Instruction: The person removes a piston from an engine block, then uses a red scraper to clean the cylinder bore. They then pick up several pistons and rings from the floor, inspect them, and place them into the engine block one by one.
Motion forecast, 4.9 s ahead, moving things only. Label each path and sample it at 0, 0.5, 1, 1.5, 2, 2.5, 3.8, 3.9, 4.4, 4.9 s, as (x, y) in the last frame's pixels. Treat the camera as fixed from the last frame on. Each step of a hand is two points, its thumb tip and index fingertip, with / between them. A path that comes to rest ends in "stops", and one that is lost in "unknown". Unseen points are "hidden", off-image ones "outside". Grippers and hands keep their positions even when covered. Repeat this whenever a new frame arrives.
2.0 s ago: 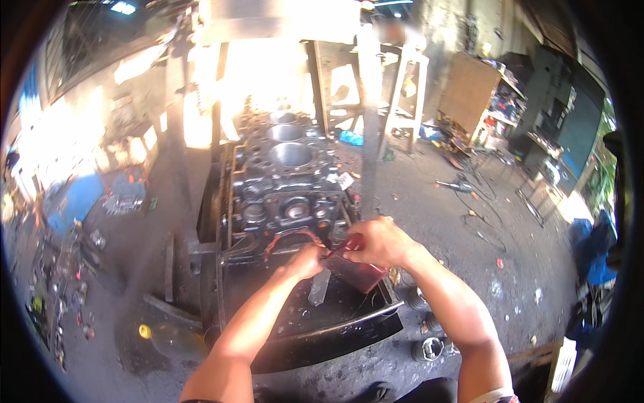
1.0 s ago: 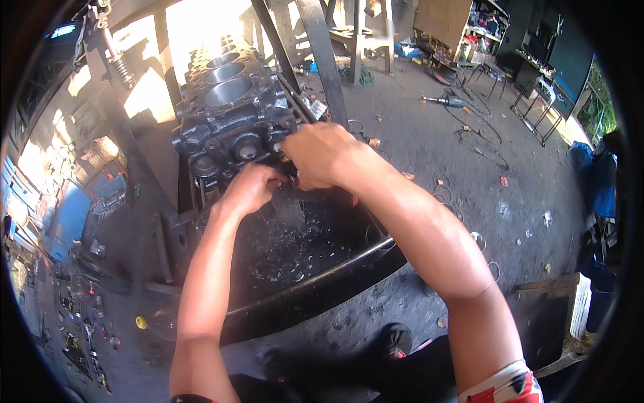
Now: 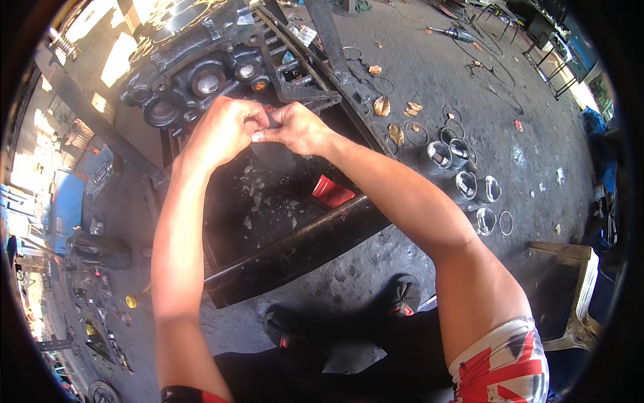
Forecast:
gray sandpaper strip: (273, 149) (261, 148) (267, 152) (277, 161) (259, 145) (354, 121) (466, 212) (468, 208) (473, 205) (455, 209)
metal piston: (453, 229) (453, 229) (453, 229) (453, 229) (453, 229) (453, 229) (451, 213) (452, 211) (459, 212) (442, 210)
left hand: (251, 127)/(259, 123) (231, 131)/(240, 127) (238, 125)/(246, 121) (246, 134)/(253, 132) (218, 128)/(222, 112) (305, 133)/(307, 116) (464, 199)/(458, 198) (468, 194)/(460, 194) (476, 192)/(470, 184) (456, 231)/(450, 210)
right hand: (253, 144)/(261, 136) (281, 179)/(288, 171) (266, 167)/(265, 169) (264, 162)/(266, 158) (291, 177)/(291, 176) (404, 118)/(392, 103) (464, 228)/(470, 197) (472, 228)/(470, 196) (484, 208)/(459, 195) (460, 214)/(454, 187)

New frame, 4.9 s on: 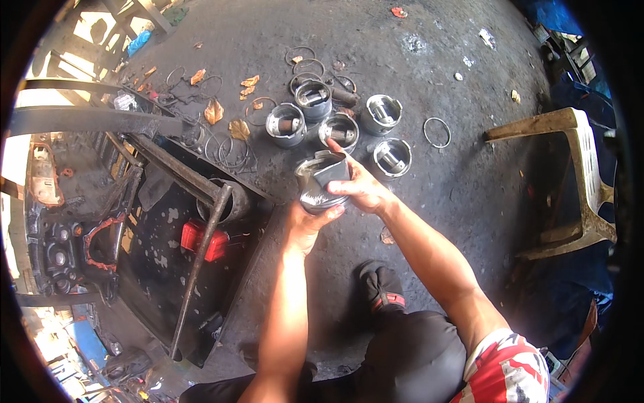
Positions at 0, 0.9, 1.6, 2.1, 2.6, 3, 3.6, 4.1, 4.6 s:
gray sandpaper strip: (330, 175) (331, 185) (334, 191) (324, 191) (324, 192) (327, 182) (327, 183) (335, 181) (339, 182)
metal piston: (321, 183) (324, 185) (325, 193) (314, 191) (316, 193) (322, 183) (332, 198) (342, 198) (343, 203)
left hand: (340, 207)/(327, 179) (350, 216)/(324, 181) (349, 221)/(334, 191) (337, 220)/(322, 190) (339, 222)/(324, 193) (344, 215)/(330, 183) (345, 217)/(342, 200) (350, 218)/(349, 200) (350, 224)/(347, 198)
right hand: (328, 186)/(325, 145) (323, 206)/(325, 127) (320, 217)/(320, 130) (318, 216)/(307, 150) (317, 215)/(310, 163) (322, 204)/(320, 166) (318, 193)/(320, 177) (324, 184)/(329, 173) (329, 195)/(323, 171)

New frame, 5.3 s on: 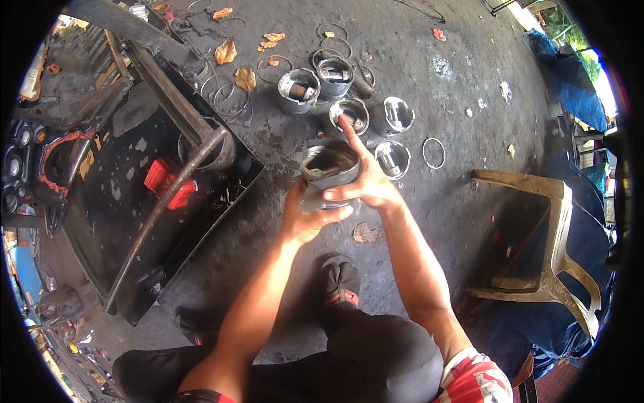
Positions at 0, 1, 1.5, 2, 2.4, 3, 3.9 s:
gray sandpaper strip: (335, 177) (348, 178) (347, 177) (352, 175) (346, 175) (342, 168) (393, 184)
metal piston: (330, 175) (342, 175) (344, 174) (346, 174) (340, 182) (335, 184) (385, 188)
left hand: (346, 209)/(335, 174) (359, 215)/(356, 193) (352, 209)/(350, 183) (354, 210)/(348, 182) (355, 208)/(346, 183) (344, 215)/(340, 185) (375, 227)/(368, 167)
right hand: (324, 200)/(341, 119) (350, 192)/(343, 131) (349, 197)/(344, 148) (355, 199)/(353, 162) (335, 195)/(341, 150) (330, 183)/(333, 162) (389, 193)/(401, 162)

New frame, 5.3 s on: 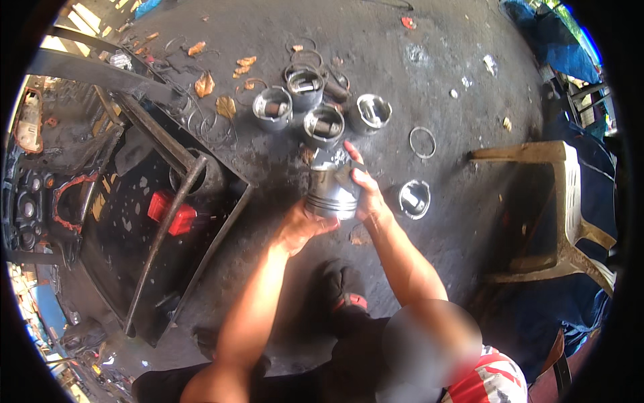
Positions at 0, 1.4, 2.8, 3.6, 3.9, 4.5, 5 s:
gray sandpaper strip: (337, 161) (326, 177) (328, 176) (334, 167) (336, 175) (336, 177) (333, 170)
metal piston: (333, 187) (322, 178) (323, 174) (326, 180) (328, 185) stops
left hand: (336, 220)/(331, 191) (339, 208)/(326, 173) (340, 196)/(323, 170) (343, 212)/(333, 187) (344, 220)/(341, 198) (342, 216)/(339, 180) (345, 213)/(337, 187)
right hand: (354, 171)/(344, 143) (319, 189)/(321, 132) (323, 193)/(336, 142) (332, 178)/(333, 142) (335, 186)/(328, 149) (326, 182)/(331, 152) (324, 173)/(329, 144)

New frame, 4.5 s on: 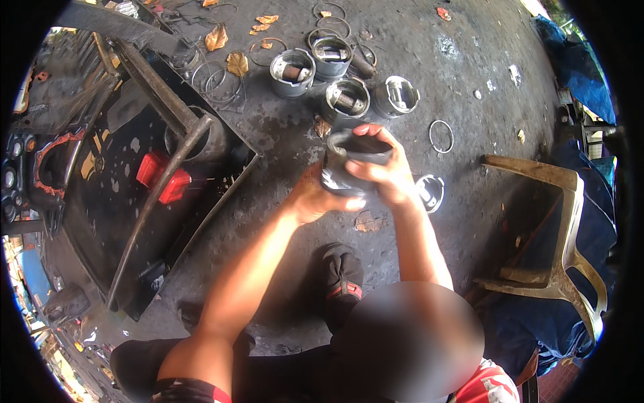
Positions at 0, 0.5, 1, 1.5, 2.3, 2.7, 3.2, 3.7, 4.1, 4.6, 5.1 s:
gray sandpaper strip: (357, 159) (353, 151) (355, 156) (374, 153) (332, 148) (364, 149) (367, 148) (389, 145) (398, 160) (362, 137) (357, 144)
metal piston: (352, 163) (350, 168) (350, 165) (352, 166) (342, 147) (361, 172) (363, 176) (409, 144) (416, 158) stops
metal piston: (346, 101) (346, 101) (346, 101) (346, 101) (346, 101) (346, 101) (346, 101) (348, 101) (346, 109) (343, 157) (339, 162)
left hand: (357, 203)/(356, 162) (360, 199)/(351, 168) (357, 192)/(354, 178) (357, 199)/(355, 185) (344, 187)/(335, 146) (348, 191)/(350, 172) (360, 210)/(362, 183) (332, 122)/(342, 107) (336, 116)/(341, 103) (335, 146)/(355, 120) (340, 193)/(340, 161)
right hand: (348, 164)/(354, 131) (346, 154)/(350, 121) (369, 174)/(364, 130) (369, 169)/(359, 121) (326, 172)/(338, 117) (352, 165)/(349, 130) (358, 160)/(356, 136) (385, 152)/(411, 137) (396, 165)/(421, 140) (355, 150)/(361, 105) (353, 159)/(363, 116)

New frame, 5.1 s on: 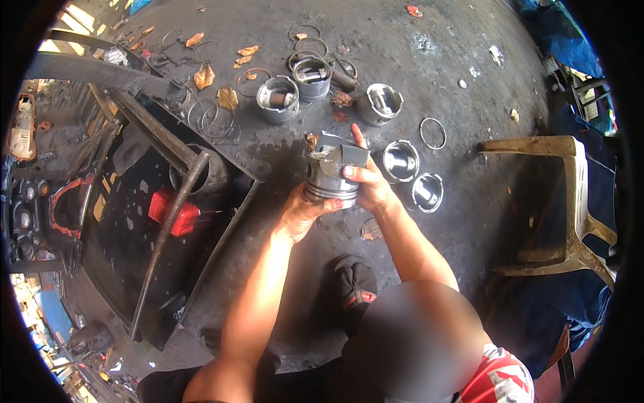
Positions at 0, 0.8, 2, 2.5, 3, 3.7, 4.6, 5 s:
gray sandpaper strip: (348, 156) (347, 167) (349, 173) (360, 165) (357, 160) (343, 152) (355, 134) (351, 131)
metal piston: (333, 176) (335, 179) (339, 175) (346, 173) (349, 166) (341, 157) (349, 158) (347, 153)
left hand: (338, 205)/(335, 175) (346, 204)/(341, 180) (349, 207)/(341, 165) (357, 202)/(355, 167) (369, 204)/(359, 167) (359, 191)/(340, 153) (373, 192)/(361, 159) (369, 189)/(359, 160)
right hand: (345, 171)/(351, 129) (335, 184)/(337, 119) (334, 194)/(335, 126) (359, 186)/(338, 122) (352, 187)/(345, 129) (335, 174)/(345, 122) (354, 152)/(351, 133) (349, 152)/(347, 135)

